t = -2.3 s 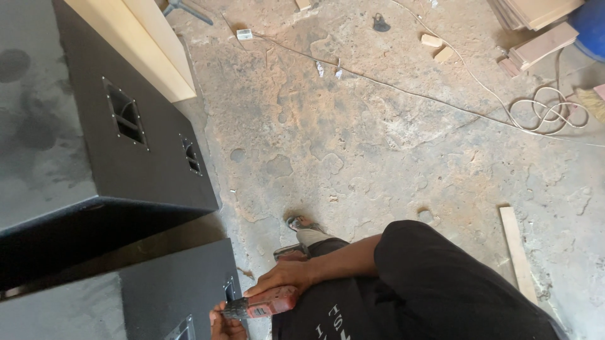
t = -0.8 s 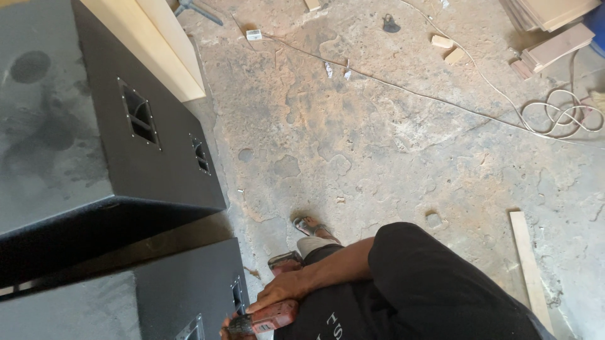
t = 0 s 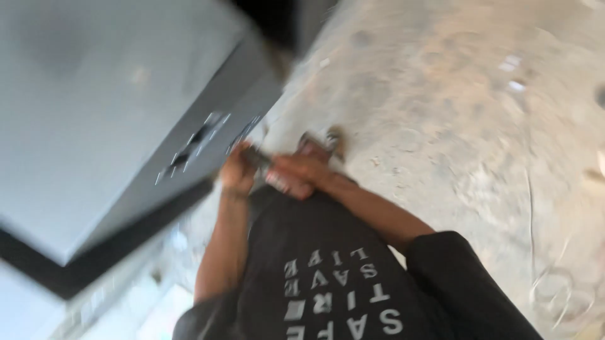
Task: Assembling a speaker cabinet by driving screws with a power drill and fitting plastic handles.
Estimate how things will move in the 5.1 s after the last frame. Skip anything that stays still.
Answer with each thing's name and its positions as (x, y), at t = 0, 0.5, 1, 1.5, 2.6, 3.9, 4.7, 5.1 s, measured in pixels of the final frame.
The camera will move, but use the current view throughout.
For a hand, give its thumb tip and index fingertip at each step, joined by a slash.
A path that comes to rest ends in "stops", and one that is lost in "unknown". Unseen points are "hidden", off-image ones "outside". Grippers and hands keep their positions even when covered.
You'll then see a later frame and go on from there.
red cordless drill: (282, 178) (278, 162) (273, 157) (268, 155) (271, 154) (396, 211) (314, 231) (331, 237)
left hand: (238, 148)/(242, 144) (228, 131)/(234, 126) (224, 129)/(228, 124) (231, 124)/(237, 122) (259, 123)/(257, 129) (322, 296)/(323, 297) (250, 339)/outside outside
right hand: (284, 165)/(284, 168) (280, 149)/(262, 141) (272, 145)/(253, 139) (268, 139)/(246, 135) (266, 139)/(247, 135) (362, 211)/(358, 195) (316, 240)/(325, 227) (308, 240)/(314, 224)

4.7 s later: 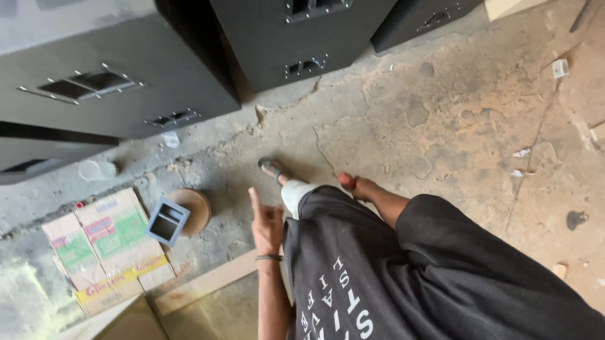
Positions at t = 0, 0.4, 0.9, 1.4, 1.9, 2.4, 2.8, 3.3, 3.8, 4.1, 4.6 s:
red cordless drill: (347, 181) (363, 195) (324, 147) (306, 155) (311, 157) (332, 151) (347, 164) (342, 155) (344, 155) (346, 147) (284, 158)
gray plastic recessed handle: (167, 222) (167, 222) (167, 222) (167, 222) (167, 222) (167, 222) (167, 222) (167, 222) (167, 222) (167, 222) (195, 223)
left hand: (278, 210)/(250, 193) (282, 197)/(247, 184) (251, 216)/(218, 209) (235, 271)/(235, 273) (241, 247)/(241, 250) (226, 245)/(226, 248) (214, 230)/(216, 230) (240, 250)/(239, 246) (230, 242)/(228, 235) (233, 233)/(229, 234) (229, 206)/(227, 209)
right hand: (346, 189)/(355, 186) (343, 183)/(352, 176) (331, 161)/(329, 143) (308, 170)/(314, 160) (311, 161)/(312, 156) (320, 154)/(330, 152) (352, 175)/(356, 168) (343, 171)/(347, 165) (345, 171)/(352, 163) (345, 161)/(352, 155) (294, 160)/(280, 154)

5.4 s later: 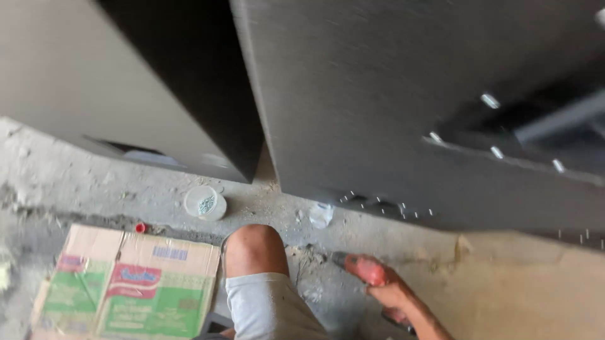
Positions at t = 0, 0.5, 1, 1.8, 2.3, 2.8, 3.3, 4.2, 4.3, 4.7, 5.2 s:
red cordless drill: (365, 269) (436, 254) (414, 216) (410, 209) (411, 208) (404, 216) stops
gray plastic recessed handle: (216, 328) outside hidden hidden hidden hidden hidden hidden hidden hidden hidden
left hand: (230, 235)/(225, 239) (242, 240)/(236, 247) (411, 172)/(400, 169) (417, 172)/(405, 161) (422, 169)/(408, 162) (426, 174)/(412, 164) (416, 164)/(416, 168) (392, 178)/(394, 179) (396, 178)/(395, 179) stops
right hand: (369, 293)/(361, 256) (413, 266)/(439, 223) (424, 216)/(425, 198) (409, 205)/(419, 192) (401, 199)/(424, 189) (403, 215)/(399, 203) (399, 215)/(416, 204) (408, 223)/(411, 208) (407, 223)/(411, 207) (403, 214)/(420, 202) (403, 213)/(419, 202)

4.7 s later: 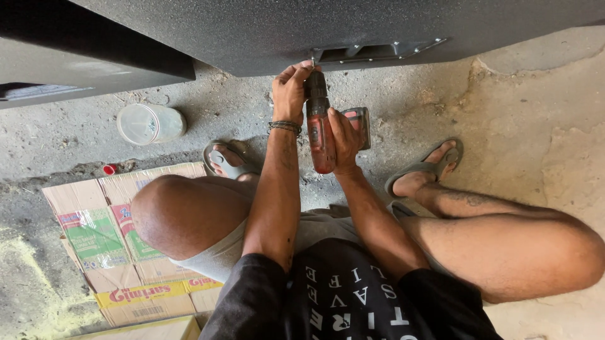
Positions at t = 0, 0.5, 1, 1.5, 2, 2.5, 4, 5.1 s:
left hand: (307, 68)/(311, 66) (307, 68)/(310, 66) (308, 65)/(314, 61) (313, 52)/(320, 57) (295, 60)/(302, 59) (304, 63)/(309, 67) (311, 67)/(314, 64) (318, 62)/(319, 69)
right hand: (321, 123)/(330, 109) (322, 121)/(330, 109) (320, 119)/(330, 106) (320, 122)/(327, 105) (325, 127)/(327, 103) (324, 117)/(322, 95) (324, 123)/(325, 100) (323, 123)/(319, 103)

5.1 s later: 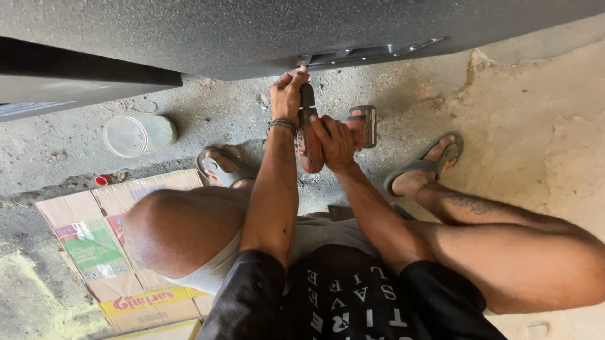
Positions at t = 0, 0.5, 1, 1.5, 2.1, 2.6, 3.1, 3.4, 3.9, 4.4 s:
red cordless drill: (310, 137) (334, 138) (331, 126) (332, 128) (327, 131) (325, 132) (332, 143) (327, 137) (329, 139) (328, 148)
left hand: (303, 70)/(306, 77) (302, 74)/(308, 70) (307, 62)/(318, 53) (308, 59)/(317, 52) (310, 55)/(319, 50) (306, 50)/(312, 50) (311, 89)/(319, 92) (319, 82)/(322, 83) (317, 83)/(325, 81) (317, 81)/(324, 87)
right hand: (313, 131)/(306, 112) (341, 135)/(339, 119) (323, 124)/(349, 104) (322, 124)/(347, 106) (326, 118)/(342, 109) (322, 129)/(336, 111) (332, 137)/(338, 116) (332, 133)/(335, 113) (331, 130)/(336, 116) (332, 141)/(333, 127)

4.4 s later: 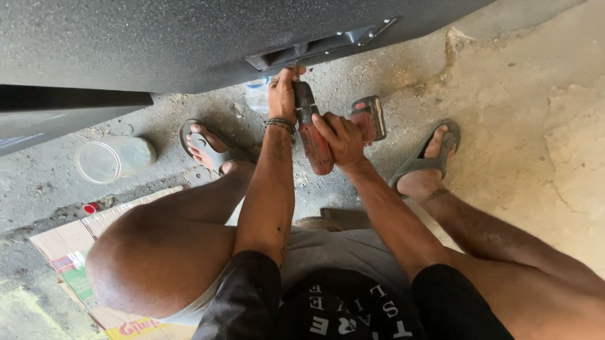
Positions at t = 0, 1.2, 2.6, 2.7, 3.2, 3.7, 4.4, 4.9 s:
red cordless drill: (314, 136) (324, 123) (342, 122) (341, 122) (343, 124) (344, 127) (359, 122) (355, 121)
left hand: (293, 67)/(303, 71) (306, 64)/(315, 62) (327, 65)/(333, 63) (327, 64)/(333, 63) (330, 64)/(335, 65) (333, 55)/(337, 61) (331, 50)/(345, 50) (334, 51)/(347, 53)
right hand: (318, 129)/(315, 114) (328, 115)/(333, 98) (345, 116)/(352, 98) (344, 117)/(352, 98) (345, 118)/(354, 100) (347, 117)/(351, 102) (346, 121)/(370, 103) (340, 117)/(369, 99)

